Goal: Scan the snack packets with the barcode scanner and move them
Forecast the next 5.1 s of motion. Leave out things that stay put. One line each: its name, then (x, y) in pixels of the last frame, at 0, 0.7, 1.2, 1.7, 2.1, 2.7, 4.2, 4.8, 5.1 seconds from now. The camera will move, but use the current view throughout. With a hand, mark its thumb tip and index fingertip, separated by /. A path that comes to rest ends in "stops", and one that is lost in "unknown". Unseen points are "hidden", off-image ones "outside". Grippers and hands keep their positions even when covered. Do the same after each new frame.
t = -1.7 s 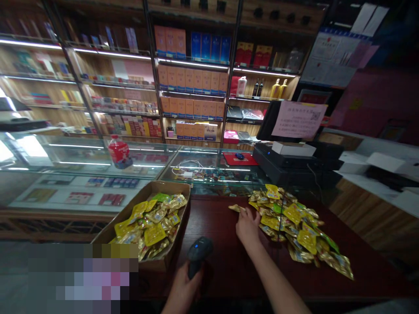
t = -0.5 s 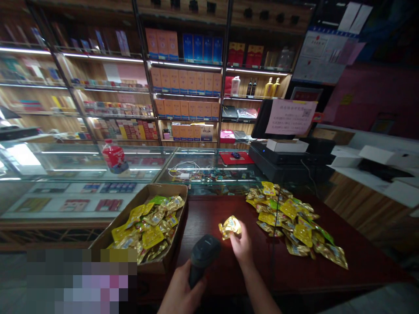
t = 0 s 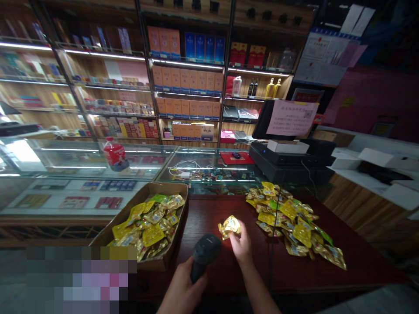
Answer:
black handheld barcode scanner: (205, 254) (197, 250) (196, 248) (197, 248) (199, 246) (204, 244) (196, 247) (197, 253) (202, 251)
gold foil snack packet: (230, 227) (221, 213) hidden hidden hidden hidden hidden hidden hidden
gold foil snack packet: hidden hidden hidden hidden hidden hidden (243, 212) (227, 222) (227, 221)
left hand: (209, 275)/(207, 274) (206, 260)/(203, 263) (203, 258)/(199, 262) (204, 259)/(200, 263) (207, 260)/(202, 264) (210, 260)/(206, 263) (204, 257)/(199, 265) (204, 264)/(200, 270) (210, 267)/(204, 270)
right hand: (232, 231)/(236, 220) (222, 216)/(226, 208) (237, 207)/(248, 197) (231, 227)/(229, 225) (232, 228)/(238, 215) (234, 227)/(240, 215) (243, 215)/(245, 207) (232, 222)/(234, 213) (232, 223)/(233, 212)

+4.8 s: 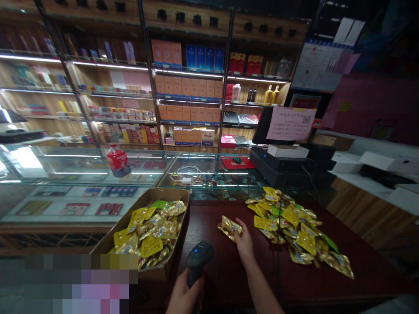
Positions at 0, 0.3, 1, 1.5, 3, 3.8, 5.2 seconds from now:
black handheld barcode scanner: (199, 259) (204, 257) (199, 257) (199, 255) (206, 247) (208, 245) (198, 254)
gold foil snack packet: (230, 228) (229, 227) (203, 210) (151, 223) stops
yellow snack packet: hidden hidden hidden hidden hidden (230, 230) (161, 205)
gold foil snack packet: hidden hidden hidden hidden (269, 231) (269, 231) (239, 237)
left hand: (207, 271)/(202, 277) (213, 274)/(207, 278) (208, 268)/(204, 272) (206, 268)/(203, 273) (214, 266)/(211, 269) (216, 260)/(212, 263) (205, 264)/(202, 270)
right hand: (234, 228)/(236, 218) (234, 229)/(235, 217) (210, 213)/(212, 201) (244, 216)/(255, 208) unknown

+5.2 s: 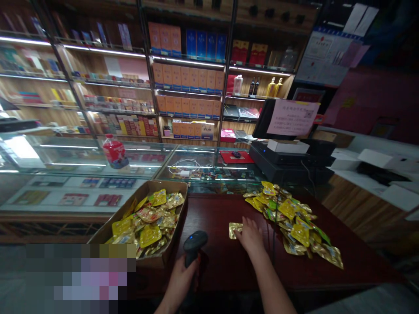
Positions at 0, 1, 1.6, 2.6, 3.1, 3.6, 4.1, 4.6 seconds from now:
black handheld barcode scanner: (194, 245) (202, 243) (207, 237) (211, 232) (197, 247) (199, 245) (195, 244) (195, 246)
gold foil snack packet: (236, 230) (230, 223) (228, 223) (229, 223) (230, 223) (213, 213) hidden hidden
left hand: (202, 255)/(198, 260) (209, 259)/(204, 263) (214, 251)/(211, 253) (218, 244)/(215, 247) (207, 262)/(202, 268) (206, 253)/(203, 256) (201, 253)/(199, 259) (201, 257)/(198, 261)
right hand: (240, 230)/(241, 218) (230, 227)/(232, 222) (229, 228)/(230, 222) (230, 229)/(230, 224) (229, 228)/(232, 221) (214, 214)/(217, 208) (220, 188)/(223, 179) unknown

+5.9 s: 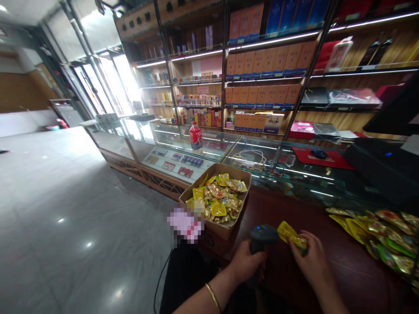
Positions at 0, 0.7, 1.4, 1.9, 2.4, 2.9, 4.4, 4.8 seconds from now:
black handheld barcode scanner: (263, 237) (265, 236) (288, 260) (290, 258) (258, 238) (257, 236) (280, 255) (259, 242)
yellow snack packet: (291, 235) (298, 231) (300, 233) (305, 234) (254, 189) (223, 195) stops
yellow snack packet: hidden hidden hidden hidden hidden hidden (306, 239) (277, 205)
left hand: (270, 254)/(266, 253) (273, 253)/(266, 252) (292, 286)/(290, 282) (286, 283)/(292, 280) (269, 253)/(263, 253) (266, 250)/(259, 252) (276, 276)/(279, 278) (269, 258)/(263, 259)
right hand: (292, 242)/(300, 236) (303, 240)/(306, 230) (311, 238)/(314, 225) (310, 241)/(317, 225) (266, 191)/(267, 183) (327, 215)/(345, 213) (311, 243)/(319, 220) (282, 206)/(288, 196)

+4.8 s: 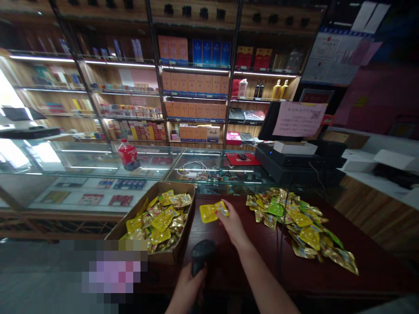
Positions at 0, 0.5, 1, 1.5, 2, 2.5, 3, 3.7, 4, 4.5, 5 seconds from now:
black handheld barcode scanner: (202, 254) (201, 251) (204, 256) (215, 262) (211, 260) (205, 256) (203, 250) (211, 255) (217, 255) (213, 253) (202, 252)
yellow snack packet: (213, 211) (168, 217) hidden hidden hidden hidden hidden hidden hidden hidden hidden
gold foil snack packet: hidden hidden (241, 226) (237, 226) (233, 225) (163, 213) hidden hidden hidden hidden hidden
gold foil snack packet: hidden hidden hidden hidden (251, 201) (251, 201) (239, 207) (232, 228) (238, 231) (236, 229) (179, 200)
left hand: (209, 266)/(207, 270) (209, 260)/(205, 267) (212, 268)/(208, 273) (218, 284)/(217, 282) (216, 281)/(212, 281) (212, 269)/(209, 271) (211, 264)/(207, 268) (218, 274)/(212, 277) (220, 279)/(217, 279) (218, 271)/(214, 273) (212, 261)/(207, 267)
right hand: (216, 211)/(221, 200) (257, 213)/(257, 203) (243, 216)/(243, 216) (240, 217)/(241, 217) (234, 217)/(237, 217) (207, 189)/(206, 187) (239, 214)/(238, 211) (239, 230)/(240, 220) (243, 227)/(245, 218) (243, 226)/(244, 217) (200, 190)/(202, 182)

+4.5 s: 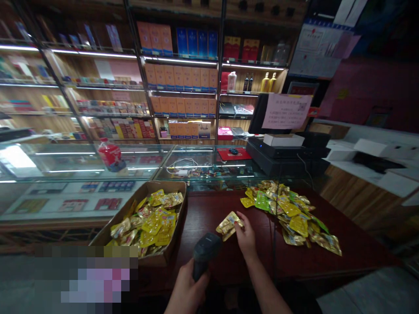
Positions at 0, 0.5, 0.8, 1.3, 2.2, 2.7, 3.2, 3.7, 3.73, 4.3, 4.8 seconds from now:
black handheld barcode scanner: (206, 252) (195, 252) (196, 250) (200, 248) (198, 238) (195, 244) (196, 244) (196, 245) (196, 246) (203, 235) (197, 241)
gold foil snack packet: (229, 225) (168, 201) (168, 201) hidden hidden hidden hidden hidden hidden hidden hidden
yellow snack packet: (247, 202) (247, 202) (241, 207) (230, 216) (225, 215) hidden hidden hidden hidden hidden hidden
yellow snack packet: hidden hidden hidden (248, 195) (248, 195) (248, 195) (239, 206) (230, 216) (231, 217) (233, 215) (197, 202)
left hand: (212, 271)/(208, 273) (205, 260)/(201, 267) (205, 263)/(200, 269) (208, 262)/(203, 267) (206, 250)/(204, 254) (203, 252)/(201, 258) (204, 254)/(200, 263) (205, 256)/(202, 260) (205, 256)/(201, 261) (212, 250)/(208, 253) (205, 250)/(203, 256)
right hand: (236, 222)/(237, 213) (191, 189)/(193, 180) (234, 205)/(241, 198) (231, 221)/(237, 211) (224, 219)/(228, 209) (206, 189)/(213, 181) (234, 213)/(234, 210) (230, 220)/(234, 214) (230, 220)/(234, 214) (231, 218)/(236, 213) (199, 203)/(201, 199)

